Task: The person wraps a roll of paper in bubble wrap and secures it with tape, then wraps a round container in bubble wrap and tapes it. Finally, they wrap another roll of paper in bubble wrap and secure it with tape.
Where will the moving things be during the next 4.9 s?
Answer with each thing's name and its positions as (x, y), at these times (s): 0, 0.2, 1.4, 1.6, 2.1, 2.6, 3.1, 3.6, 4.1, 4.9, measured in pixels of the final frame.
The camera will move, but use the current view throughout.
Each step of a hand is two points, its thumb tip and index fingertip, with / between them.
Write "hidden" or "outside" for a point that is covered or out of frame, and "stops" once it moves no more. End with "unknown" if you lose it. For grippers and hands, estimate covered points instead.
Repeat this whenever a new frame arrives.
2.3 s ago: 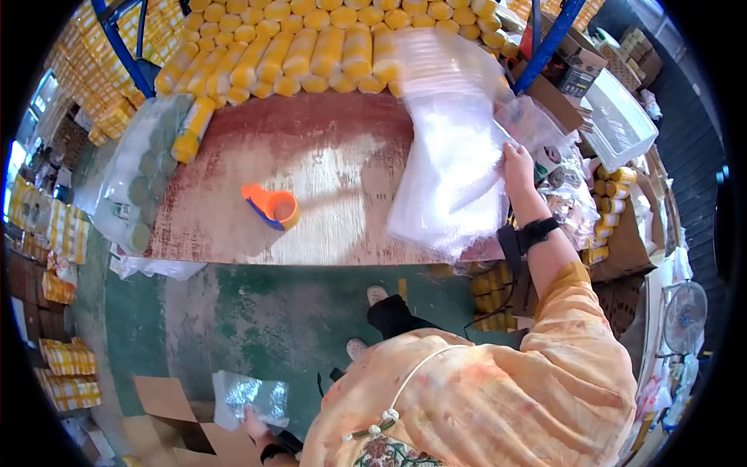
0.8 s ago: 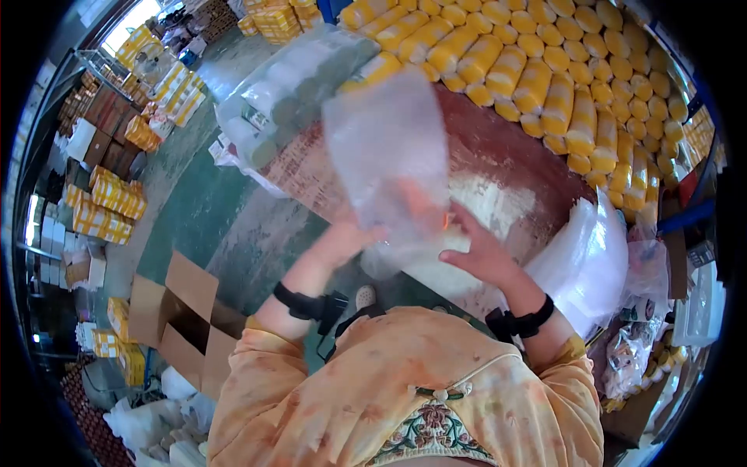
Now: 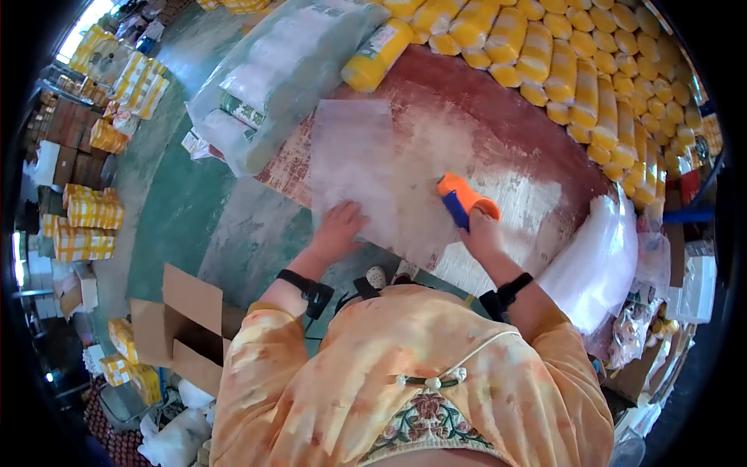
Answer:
orange and blue tape dispenser: (465, 201) (500, 181) (512, 179) stops
bubble wrap sheet: (353, 169) (358, 164) (199, 181) (206, 167) (220, 177) (220, 185) (322, 176) (422, 190) (426, 170) (485, 142)
green and white paper-covered roll: (253, 90) (253, 90) (264, 88) (252, 94) (255, 103) (265, 125) (491, 231) (503, 267) (440, 271) (456, 235)
left hand: (356, 242)/(366, 219) (357, 225)/(359, 213) (191, 196)/(193, 194) (203, 160)/(205, 157) (220, 156)/(223, 156) (218, 193)/(218, 191) (343, 117)/(347, 108) (411, 151)/(412, 148) (440, 138)/(425, 149) (476, 215)/(503, 189)
right hand: (464, 229)/(474, 218) (493, 211)/(503, 203) (226, 91)/(246, 79) (212, 92)/(231, 76) (233, 119)/(249, 82) (250, 119)/(255, 128) (506, 308)/(470, 249) (522, 337)/(502, 270) (466, 325)/(451, 252) (469, 289)/(471, 231)

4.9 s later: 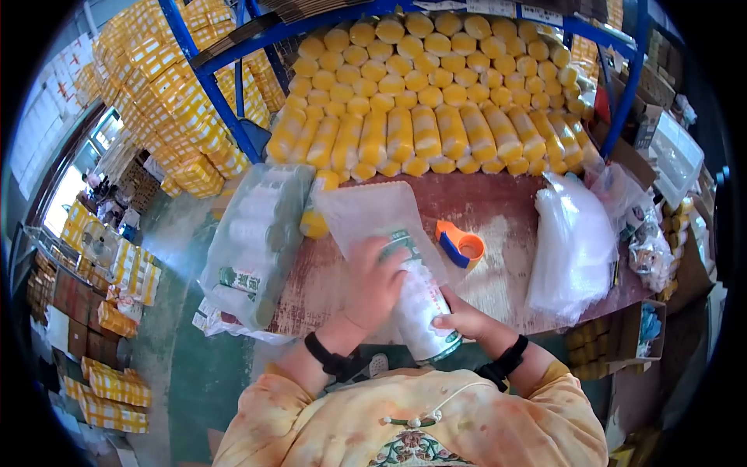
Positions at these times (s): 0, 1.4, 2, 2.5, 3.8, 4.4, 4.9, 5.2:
orange and blue tape dispenser: (460, 244) (460, 244) (460, 244) (460, 244) (460, 244) (456, 239) (428, 270) (411, 300)
bubble wrap sheet: (376, 228) (322, 272) (364, 301) (361, 291) (371, 293) (370, 274) stops
green and white paper-covered roll: (416, 298) (317, 281) (356, 296) (359, 288) (367, 289) (368, 274) stops
left hand: (400, 272)/(399, 246) (303, 254)/(295, 223) (329, 289)/(331, 290) (329, 277)/(333, 272) (370, 295)/(380, 277) (362, 283)/(382, 268) (363, 287)/(380, 275) (366, 290)/(380, 269)
right hand: (433, 322)/(424, 289) (347, 257)/(359, 254) (416, 271)/(426, 268) (386, 279)/(387, 271) (393, 277)/(389, 274) (451, 254)/(464, 248) (423, 280)/(422, 277) (410, 299)/(406, 306)

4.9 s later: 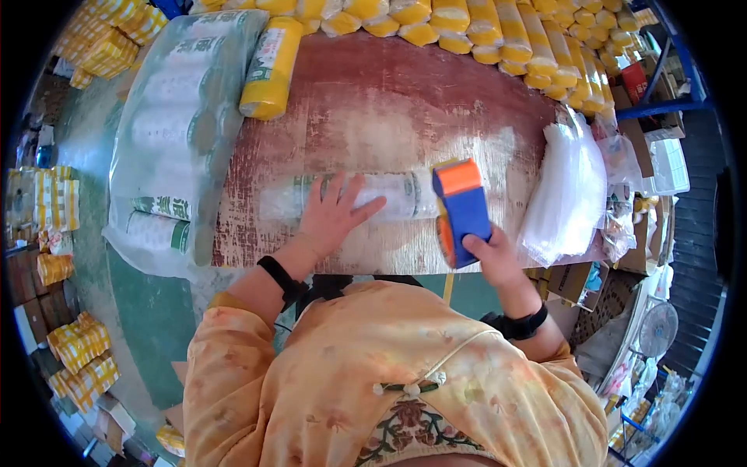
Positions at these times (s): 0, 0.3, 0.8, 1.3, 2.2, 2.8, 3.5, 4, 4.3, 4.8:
orange and blue tape dispenser: (461, 214) (416, 233) (408, 224) (412, 192) (410, 138) (409, 202) (411, 215) (376, 237) (329, 233) (353, 230)
bubble wrap sheet: (356, 196) (352, 193) (368, 160) (366, 129) (348, 138) (354, 127) (362, 164) (335, 170) (333, 166) (340, 166)
green and white paper-covered roll: (356, 196) (352, 193) (368, 160) (366, 129) (348, 138) (354, 127) (362, 164) (335, 170) (333, 166) (340, 166)
left hand: (352, 212)/(382, 198) (351, 211)/(380, 188) (353, 172)/(374, 136) (353, 149)/(378, 107) (344, 156)/(358, 108) (344, 149)/(357, 102) (354, 188)/(355, 137) (299, 230)/(302, 185) (302, 229)/(300, 178) (332, 178)/(320, 139)
right hand: (464, 238)/(454, 223) (421, 239)/(410, 242) (414, 229)/(403, 234) (416, 193)/(404, 198) (411, 119)/(402, 137) (413, 195)/(398, 205) (398, 204)/(407, 213) (389, 233)/(375, 239) (333, 228)/(337, 241) (352, 228)/(365, 240)

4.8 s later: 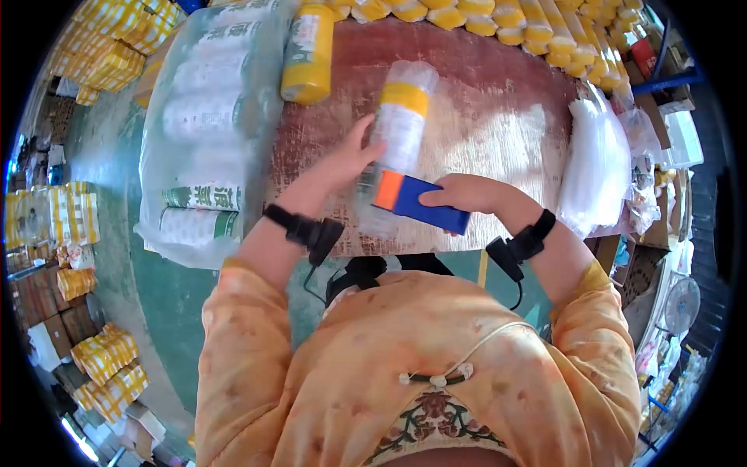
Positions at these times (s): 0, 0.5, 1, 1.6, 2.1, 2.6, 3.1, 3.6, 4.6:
orange and blue tape dispenser: (421, 202) (457, 183) (431, 176) (445, 211) (387, 197) (440, 201) (424, 203) (454, 205) (432, 206)
bubble wrap sheet: (396, 142) (396, 142) (367, 133) (380, 160) (350, 148) (341, 143) (332, 142) (345, 147) (327, 152)
green and white paper-covered roll: (396, 142) (396, 144) (367, 136) (380, 162) (350, 150) (340, 146) (331, 145) (345, 149) (327, 154)
left hand: (391, 154)/(371, 118) (398, 156)/(374, 110) (372, 152)/(350, 106) (361, 174)/(338, 140) (355, 169)/(327, 127) (321, 160)/(319, 118) (323, 175)/(308, 129) (346, 181)/(323, 132) (327, 175)/(308, 127)
right hand: (421, 199)/(429, 214) (444, 212)/(448, 222) (418, 206)/(427, 212) (428, 223)/(445, 232) (383, 217)/(395, 220) (388, 217)/(403, 221) (388, 232)/(394, 234) (424, 238)/(420, 233) (410, 236)/(414, 236)

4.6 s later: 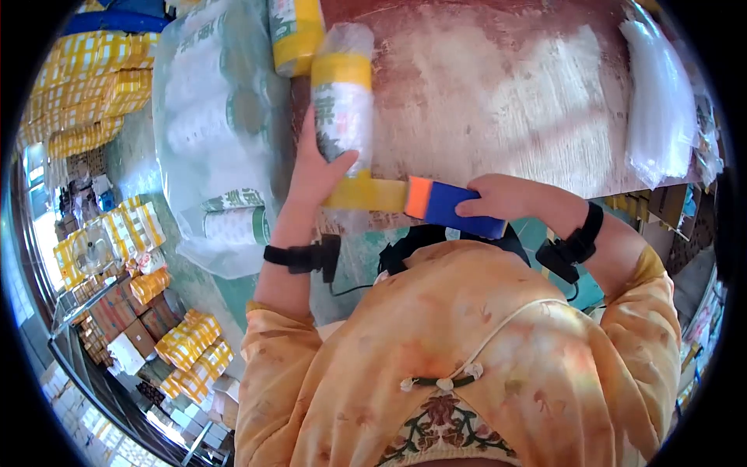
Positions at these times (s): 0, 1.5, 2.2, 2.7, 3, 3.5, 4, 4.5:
orange and blue tape dispenser: (455, 207) (386, 193) (417, 161) (417, 161) (417, 161) (417, 161) (417, 161) (441, 117)
bubble wrap sheet: (343, 126) (330, 126) (349, 147) (328, 191) (325, 196) (356, 215) (360, 181) (385, 185)
green and white paper-covered roll: (343, 128) (331, 128) (349, 147) (322, 193) (321, 198) (356, 215) (360, 181) (385, 185)
left hand: (349, 152)/(313, 105) (336, 149)/(298, 112) (359, 188)/(311, 140) (349, 248)/(268, 159) (320, 218)/(294, 195) (361, 214)/(310, 170) (381, 239)/(356, 183) (420, 228)/(367, 183)
right hand: (451, 212)/(460, 205) (441, 172)/(452, 162) (353, 148)/(352, 130) (370, 239)/(344, 143) (363, 204)/(346, 169) (355, 202)/(348, 187) (445, 74)/(457, 56) (514, 105)/(497, 92)

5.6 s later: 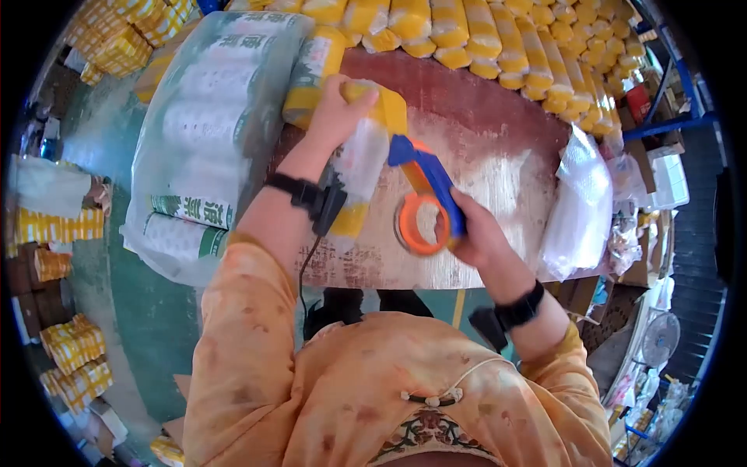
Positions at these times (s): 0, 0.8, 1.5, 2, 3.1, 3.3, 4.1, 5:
orange and blue tape dispenser: (425, 195) (399, 290) (404, 312) (413, 306) (372, 351) (365, 313) (368, 347) (313, 358)
bubble wrap sheet: (361, 158) (364, 174) (389, 212) (425, 211) (394, 230) (393, 242) (366, 264) (362, 267)
green and white paper-covered roll: (361, 158) (364, 174) (389, 212) (425, 211) (394, 230) (393, 242) (366, 264) (362, 267)
left hand: (373, 97)/(349, 83) (360, 195)/(332, 162) (340, 259)/(377, 225) (407, 236)/(443, 224) (382, 249)/(416, 218) (391, 255)/(412, 218) (384, 245)/(395, 212) (380, 251)/(393, 219)
right hand: (455, 190)/(437, 197) (418, 288)/(402, 295) (419, 298)/(400, 302) (421, 300)/(418, 308) (398, 348)/(376, 347) (390, 311)/(368, 307) (391, 342)/(369, 339) (324, 362)/(309, 361)

